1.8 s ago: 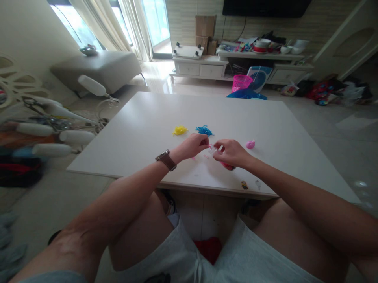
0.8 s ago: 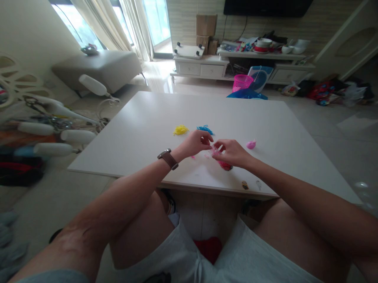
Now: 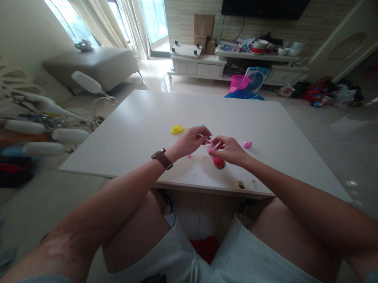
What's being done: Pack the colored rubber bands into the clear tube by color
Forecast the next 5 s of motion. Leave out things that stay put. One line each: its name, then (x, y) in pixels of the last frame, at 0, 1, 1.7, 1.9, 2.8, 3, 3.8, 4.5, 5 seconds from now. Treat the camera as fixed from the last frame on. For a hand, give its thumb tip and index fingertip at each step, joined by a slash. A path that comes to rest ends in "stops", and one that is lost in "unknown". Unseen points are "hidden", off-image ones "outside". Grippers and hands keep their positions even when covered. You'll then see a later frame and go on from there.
clear plastic tube: (216, 156) (214, 145) (215, 144) (215, 145) (220, 151) (219, 153) (217, 152) (215, 155) (212, 150)
small bunch of pink rubber bands: (190, 157) (190, 155) (202, 153) (203, 155) (209, 138) (211, 146) hidden hidden hidden
single pink rubber band: (203, 157) (203, 157) (203, 157) (205, 156) (210, 138) (212, 146) hidden hidden hidden
left hand: (208, 138)/(210, 137) (188, 157)/(188, 154) (200, 152)/(202, 153) (204, 155)/(204, 156) (207, 140)/(207, 141) (210, 145)/(211, 148) (214, 154)/(216, 155) (215, 149)/(214, 155) (215, 143)/(212, 138)
right hand: (210, 152)/(210, 147) (214, 145)/(217, 138) (215, 143)/(219, 137) (215, 143)/(219, 137) (217, 150)/(215, 144) (215, 152)/(212, 146) (214, 153)/(210, 147) (210, 152)/(209, 145) (209, 148)/(210, 140)

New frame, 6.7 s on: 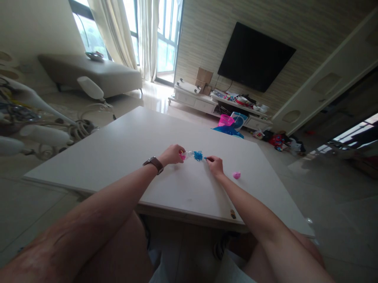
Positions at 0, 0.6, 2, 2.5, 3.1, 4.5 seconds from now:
left hand: (181, 162)/(185, 156) (185, 164)/(189, 159) (189, 159)/(188, 154) (188, 160)/(187, 154) (185, 163)/(189, 156) (189, 164)/(193, 159)
right hand: (206, 159)/(204, 158) (196, 158)/(195, 158) (202, 148)/(201, 147) (197, 157)/(197, 156) (201, 155)/(201, 154) (196, 155)/(196, 155)

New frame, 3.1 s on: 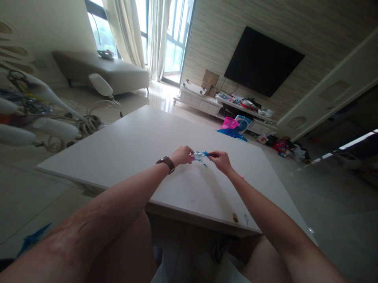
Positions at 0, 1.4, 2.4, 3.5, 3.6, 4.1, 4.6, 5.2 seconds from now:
clear plastic tube: (193, 157) (192, 160) (196, 160) (196, 160) (196, 160) (200, 155) (192, 148) (192, 148)
left hand: (191, 163)/(194, 156) (194, 165)/(198, 160) (198, 165)/(201, 160) (200, 165)/(202, 161) (200, 165)/(200, 161) (200, 161)/(201, 157) (194, 154)/(194, 149) (194, 155)/(193, 150)
right hand: (207, 156)/(207, 155) (202, 155)/(202, 155) (207, 152)/(205, 151) (203, 156)/(201, 152) (202, 157)/(199, 153) (215, 146)/(213, 147) (203, 161)/(202, 163) (201, 159)/(200, 158)

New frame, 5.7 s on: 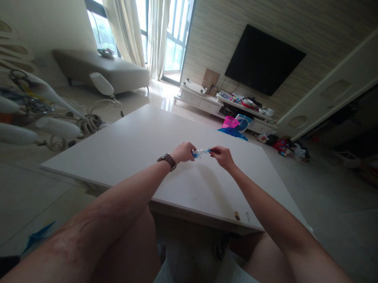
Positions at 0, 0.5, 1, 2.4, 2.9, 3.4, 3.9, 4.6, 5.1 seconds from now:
clear plastic tube: (196, 154) (197, 155) (198, 154) (202, 156) (203, 157) (225, 157) (242, 167) (246, 173) (246, 175)
left hand: (193, 161)/(197, 154) (196, 162)/(200, 155) (199, 161)/(200, 157) (204, 163)/(205, 158) (206, 162)/(206, 157) (196, 159)/(197, 154) (197, 161)/(200, 160) (205, 153)/(206, 152) (208, 155)/(208, 154)
right hand: (209, 152)/(208, 151) (204, 152)/(204, 153) (206, 149)/(207, 148) (209, 146)/(206, 154) (208, 149)/(209, 148) (223, 158)/(230, 147) (240, 169)/(245, 156) (244, 176)/(247, 163) (244, 175)/(248, 162)

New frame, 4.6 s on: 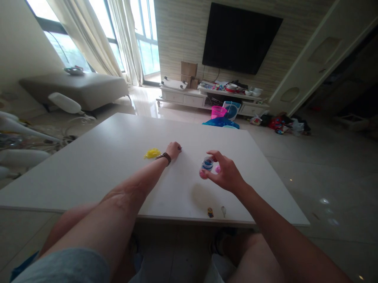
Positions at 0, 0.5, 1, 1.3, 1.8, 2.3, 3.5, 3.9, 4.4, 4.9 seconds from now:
clear plastic tube: (206, 167) (206, 169) (204, 169) (198, 173) (196, 174) (196, 175) (196, 178) (196, 179) (194, 179) (193, 174)
single blue rubber band: (181, 149) (180, 151) (193, 163) (191, 169) (190, 169) hidden hidden hidden hidden hidden
left hand: (180, 151)/(181, 150) (180, 153)/(181, 151) (192, 165)/(192, 164) (190, 170)/(191, 170) (189, 169)/(191, 168) (189, 170)/(192, 170) (189, 168)/(193, 166) (190, 169)/(194, 171) (193, 185)/(190, 189) (190, 177)/(191, 181)
right hand: (204, 171)/(206, 155) (205, 170)/(208, 154) (203, 175)/(199, 167) (196, 177)/(193, 171) (194, 177)/(192, 172) (194, 178)/(192, 174) (191, 178)/(192, 172) (191, 177)/(192, 172) (190, 182)/(187, 178) (188, 177)/(189, 173)

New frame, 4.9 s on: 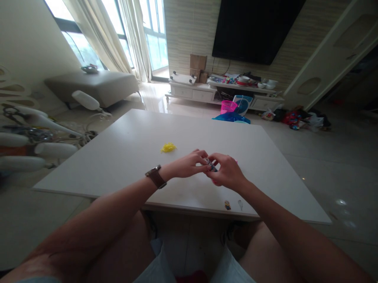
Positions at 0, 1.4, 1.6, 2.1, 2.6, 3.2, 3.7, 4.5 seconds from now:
clear plastic tube: (212, 167) (215, 168) (215, 168) (213, 169) (210, 172) (208, 175) stops
bunch of yellow rubber bands: (168, 148) (168, 148) (170, 148) (173, 147) (195, 159) (198, 166) stops
left hand: (211, 170)/(211, 174) (170, 146)/(170, 144) (172, 145)/(170, 143) (178, 147)/(174, 144) (196, 161)/(196, 158) (198, 168)/(199, 164) stops
right hand: (207, 170)/(207, 166) (210, 167)/(213, 162) (210, 168)/(213, 162) (208, 168)/(210, 163) (204, 171)/(205, 165) (201, 174)/(201, 168) stops

